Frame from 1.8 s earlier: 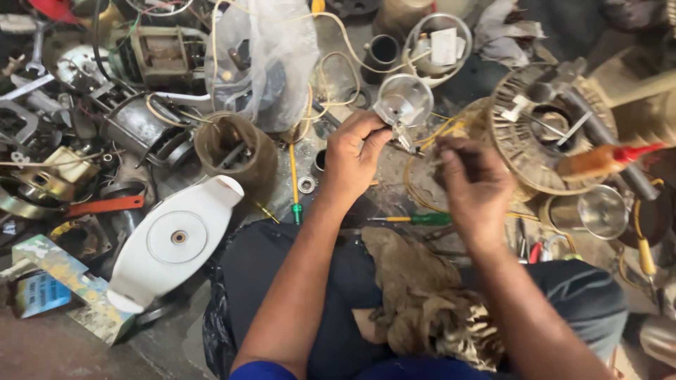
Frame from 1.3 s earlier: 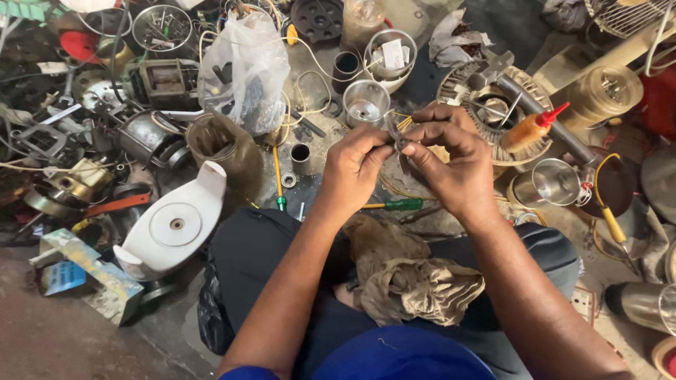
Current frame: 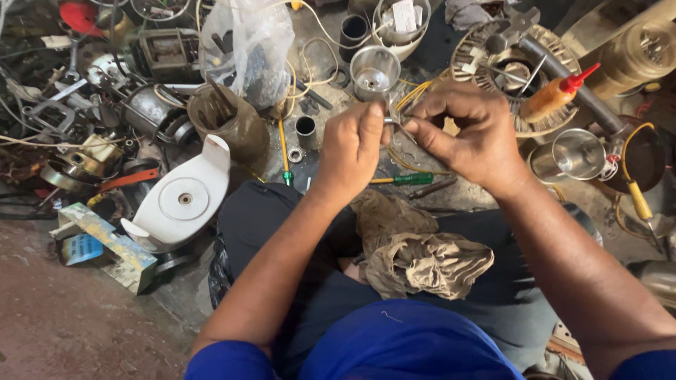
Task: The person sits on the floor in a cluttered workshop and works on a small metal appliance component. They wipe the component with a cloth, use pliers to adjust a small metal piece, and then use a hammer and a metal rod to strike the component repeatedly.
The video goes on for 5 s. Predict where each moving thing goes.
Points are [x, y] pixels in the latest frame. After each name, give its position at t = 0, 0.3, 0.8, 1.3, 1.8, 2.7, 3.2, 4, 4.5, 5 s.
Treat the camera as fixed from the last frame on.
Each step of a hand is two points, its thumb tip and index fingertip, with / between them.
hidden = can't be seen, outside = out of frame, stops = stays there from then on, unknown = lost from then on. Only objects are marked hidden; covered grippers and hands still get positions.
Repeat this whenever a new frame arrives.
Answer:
small metal mixer blade: [392, 121] [396, 118] [387, 133] [387, 126] [389, 124] [390, 119] [345, 137] [296, 163] [302, 172] [303, 162]
dirty brown cloth: [419, 248] [419, 248] [419, 248] [419, 248] [419, 248] [419, 248] [419, 248] [450, 165] stops
green-handled pliers: hidden hidden hidden hidden hidden hidden hidden [397, 219] [388, 217] [410, 184]
left hand: [380, 105]/[383, 128] [385, 109]/[383, 116] [374, 108]/[377, 154] [383, 121]/[378, 121] [378, 120]/[372, 117] [377, 114]/[373, 119] [346, 137]/[351, 152] [289, 171]/[278, 155] [290, 175]/[299, 157] [293, 166]/[301, 148]
right hand: [409, 128]/[420, 121] [409, 126]/[418, 121] [408, 141]/[409, 129] [405, 139]/[410, 129] [401, 137]/[405, 131] [401, 127]/[407, 126] [393, 167]/[398, 156] [475, 160]/[482, 128] [404, 222]/[397, 202] [432, 193]/[435, 177]

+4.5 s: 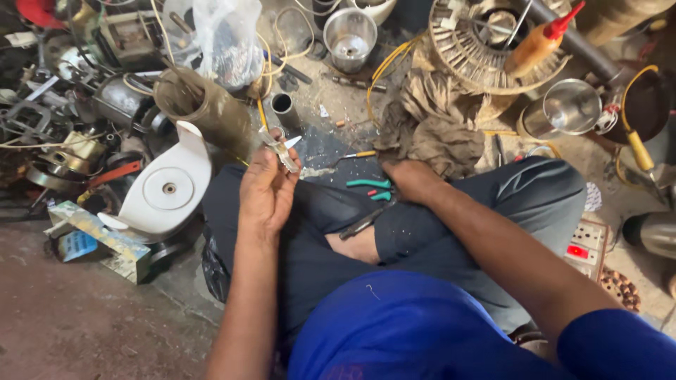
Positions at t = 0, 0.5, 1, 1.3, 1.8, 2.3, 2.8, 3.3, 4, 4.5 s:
small metal mixer blade: [281, 149] [280, 138] [299, 131] [308, 130] [319, 106] [324, 100] [317, 105] [327, 82] [338, 51] [349, 61]
green-handled pliers: [378, 188] [394, 152] [437, 186] [442, 241] [410, 216] [385, 157] [373, 146] [378, 125] [409, 94] [416, 101]
left hand: [268, 153]/[276, 133] [269, 144]/[276, 124] [289, 139]/[297, 123] [309, 138]/[307, 120] [322, 113]/[317, 91] [328, 112]/[314, 93] [331, 115]/[310, 93] [334, 87]/[323, 64] [343, 67]/[327, 42] [339, 65]/[347, 43]
right hand: [397, 192]/[389, 172] [422, 160]/[423, 143] [478, 166]/[480, 156] [452, 193]/[425, 182] [417, 234]/[412, 185] [424, 191]/[418, 168] [422, 184]/[412, 156] [432, 166]/[418, 137] [458, 133]/[457, 107] [468, 140]/[464, 109]

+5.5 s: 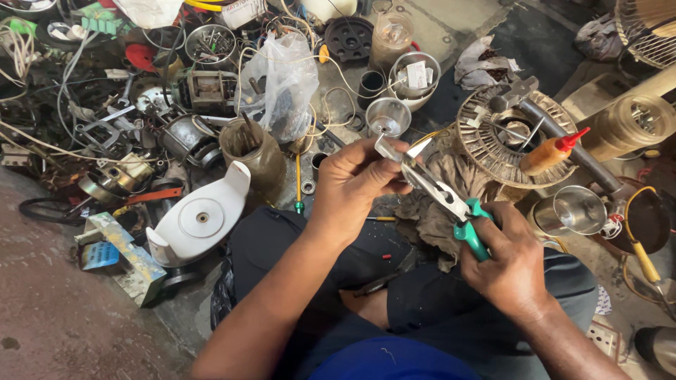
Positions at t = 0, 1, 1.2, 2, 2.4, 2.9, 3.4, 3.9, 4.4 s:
small metal mixer blade: [399, 157] [363, 138] [369, 175] [387, 192] [374, 187] [365, 192] [376, 200] hidden hidden
steel mixer jar: [388, 118] [388, 118] [388, 118] [388, 118] [388, 118] [389, 126] [337, 142] [324, 153] [320, 152]
green-handled pliers: [454, 209] [450, 187] [449, 211] [436, 214] [428, 215] stops
left hand: [394, 162]/[403, 148] [361, 140]/[370, 136] [364, 170]/[368, 167] [367, 194]/[370, 190] [377, 194]/[369, 180] [366, 202]/[361, 183] [382, 205]/[373, 191] [385, 203]/[382, 192] [369, 205]/[359, 172]
right hand: [467, 237]/[472, 222] [448, 222]/[454, 196] [442, 223]/[451, 215] [396, 202]/[397, 201] [387, 185]/[388, 183] [398, 141]/[392, 142] [371, 148]/[364, 145] [353, 156]/[351, 148] [436, 229]/[444, 197]

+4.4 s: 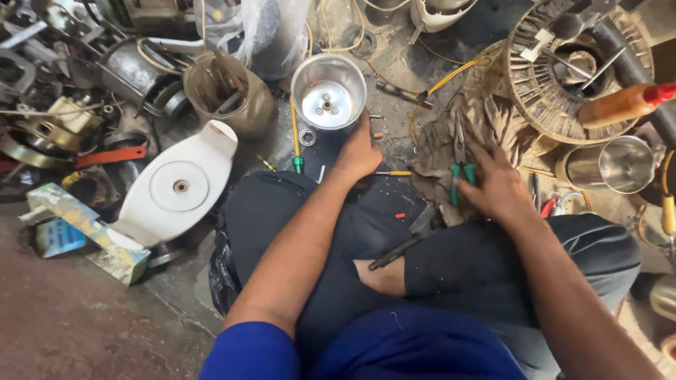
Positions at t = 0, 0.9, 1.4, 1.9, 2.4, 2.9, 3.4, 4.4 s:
small metal mixer blade: hidden hidden hidden hidden [336, 93] [337, 93] [330, 89] [405, 62]
left hand: [375, 145]/[363, 104] [402, 258]/[403, 241] [346, 138]/[278, 89] [357, 130]/[309, 77] [364, 125]/[312, 78] [367, 125]/[315, 77] [368, 125]/[316, 77] [362, 128]/[313, 78]
right hand: [455, 177]/[468, 139] [455, 159]/[464, 136] [384, 108]/[393, 93] [407, 89]/[417, 71] [343, 107]/[338, 86] [355, 103]/[346, 86] [355, 103]/[340, 92] [415, 69]/[421, 62]

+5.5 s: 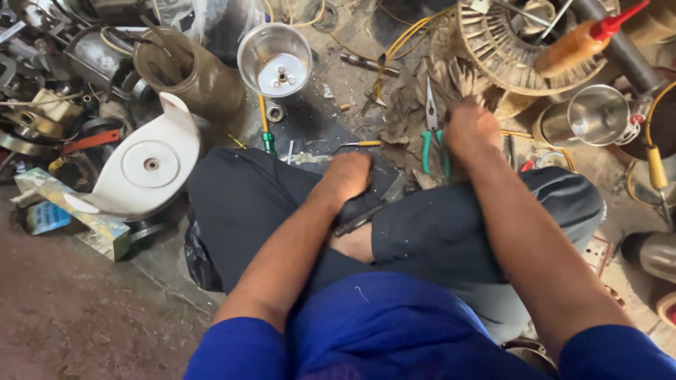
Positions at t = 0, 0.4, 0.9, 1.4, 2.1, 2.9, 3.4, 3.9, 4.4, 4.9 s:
steel punch rod: [359, 221] [359, 200] [358, 174] [357, 146] [314, 142] [227, 50] [256, 49] [268, 49] [278, 50] [331, 122]
metal-handled hammer: [618, 44] [618, 44] [618, 44] [618, 44] [618, 44] [579, 11] [544, 9] [489, 7] [390, 3] [486, 139]
left hand: [369, 169]/[366, 166] [408, 192]/[408, 177] [410, 177]/[409, 175] [328, 143]/[326, 134] [297, 138]/[293, 125] [250, 54]/[235, 38] [268, 56]/[258, 43] [281, 58]/[270, 40] [291, 64]/[270, 32] [340, 138]/[328, 118]
right hand: [449, 122]/[451, 113] [417, 147]/[423, 133] [415, 139]/[419, 121] [400, 144]/[391, 147] [376, 161]/[379, 166] [580, 69]/[599, 50] unknown

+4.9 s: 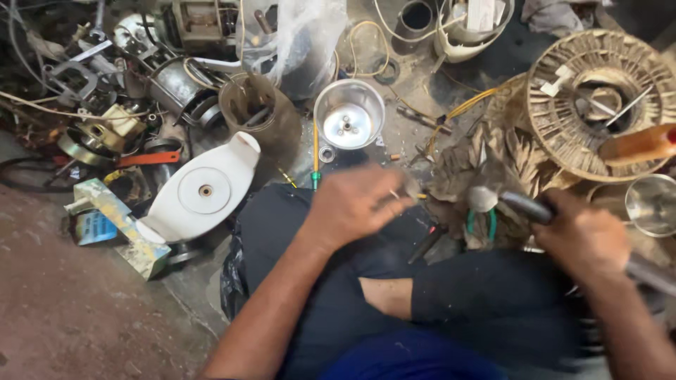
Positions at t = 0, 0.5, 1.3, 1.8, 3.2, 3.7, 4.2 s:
dirty brown cloth: [488, 179] [488, 179] [488, 179] [494, 185] [447, 172] [493, 162] [481, 163]
green-handled pliers: [483, 211] [483, 211] [483, 211] [483, 211] [453, 164] [501, 177] [501, 177]
steel punch rod: [407, 188] [151, 91] [303, 162] [361, 189] stops
metal-handled hammer: [539, 213] [530, 190] [567, 215] [599, 254] [605, 311] [603, 314] [598, 309]
left hand: [408, 201]/[400, 181] [162, 91]/[165, 80] [358, 204]/[355, 204] [473, 143]/[458, 114] [411, 177]/[407, 168] [475, 177]/[478, 162] [431, 227]/[436, 220]
right hand: [535, 221]/[545, 205] [534, 205]/[544, 193] [535, 203]/[549, 192] [562, 248]/[577, 229] [560, 318]/[582, 319] [556, 321]/[577, 324] [554, 313]/[574, 323]

